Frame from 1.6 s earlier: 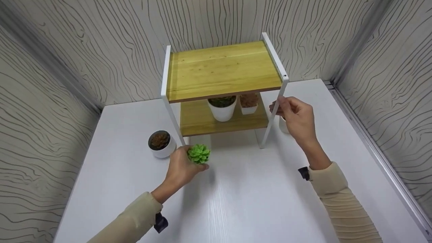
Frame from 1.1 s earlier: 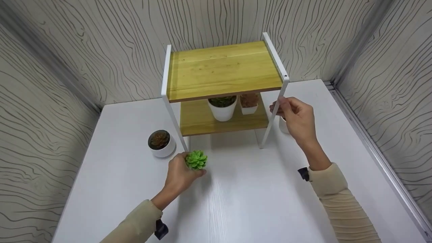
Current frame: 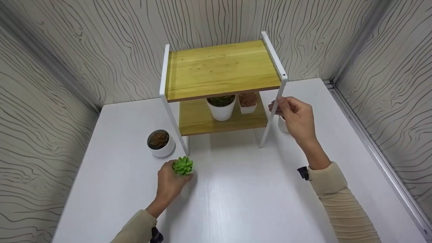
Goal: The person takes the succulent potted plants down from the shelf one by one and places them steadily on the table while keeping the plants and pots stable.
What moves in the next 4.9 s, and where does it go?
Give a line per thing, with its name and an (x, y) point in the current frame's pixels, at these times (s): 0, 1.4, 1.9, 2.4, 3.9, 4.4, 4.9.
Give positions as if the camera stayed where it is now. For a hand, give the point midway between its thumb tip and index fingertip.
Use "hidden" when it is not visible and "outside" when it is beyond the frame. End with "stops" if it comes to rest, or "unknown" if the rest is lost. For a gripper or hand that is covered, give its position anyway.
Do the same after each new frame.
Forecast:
small green succulent in small white pot: (183, 167) (164, 166) (161, 166) stops
left hand: (192, 174) (171, 174) (169, 174) (168, 174) (167, 175) (165, 175) (163, 178)

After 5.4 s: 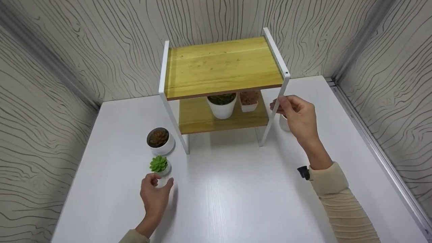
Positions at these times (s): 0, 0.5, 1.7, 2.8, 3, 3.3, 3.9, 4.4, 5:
left hand: (172, 184) (182, 175) (198, 141) (215, 116) (218, 113) (217, 111) (224, 107) (227, 103) (228, 102)

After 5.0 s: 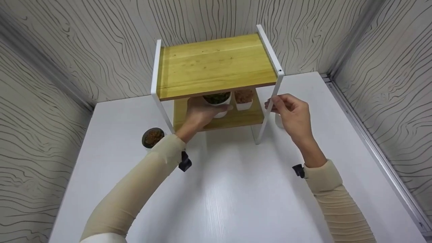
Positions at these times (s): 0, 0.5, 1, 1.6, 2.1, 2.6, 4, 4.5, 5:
large green succulent in round white pot with pebbles: (217, 104) (217, 104) (217, 104) (215, 104) (215, 106) (221, 108) (220, 124) (220, 133) (216, 139)
left hand: (223, 101) (223, 101) (222, 100) (220, 100) (221, 104) (228, 109) (227, 129) (227, 137) (224, 145)

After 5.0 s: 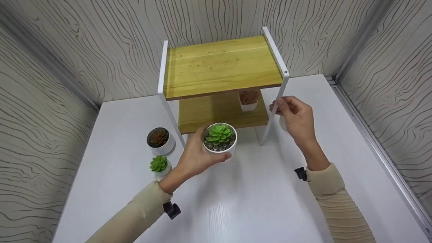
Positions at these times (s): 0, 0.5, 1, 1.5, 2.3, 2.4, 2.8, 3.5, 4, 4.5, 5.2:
large green succulent in round white pot with pebbles: (220, 140) (216, 148) (209, 150) (197, 152) (179, 154) (175, 154) (164, 152) (150, 141) (142, 139) (133, 139) (126, 146)
left hand: (228, 145) (224, 152) (218, 155) (204, 157) (186, 158) (184, 159) (172, 156) (157, 146) (149, 144) (139, 144) (132, 150)

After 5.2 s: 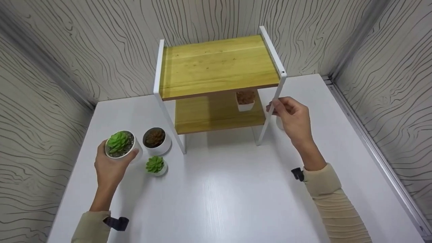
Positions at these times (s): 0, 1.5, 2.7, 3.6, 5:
large green succulent in round white pot with pebbles: (122, 146) (128, 152) hidden (131, 154) (126, 155)

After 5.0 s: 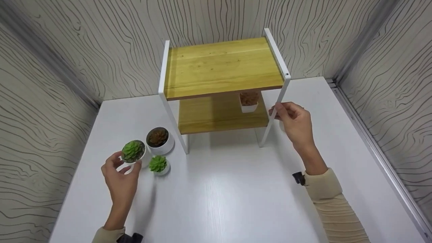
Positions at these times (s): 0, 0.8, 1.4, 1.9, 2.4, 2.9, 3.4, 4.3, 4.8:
left hand: (136, 163) (163, 145) (167, 133) (171, 128) (174, 124) (178, 123) stops
right hand: (279, 113) (288, 109) (276, 116) (258, 117) (251, 109) (245, 108) (243, 103) (244, 113) (248, 113)

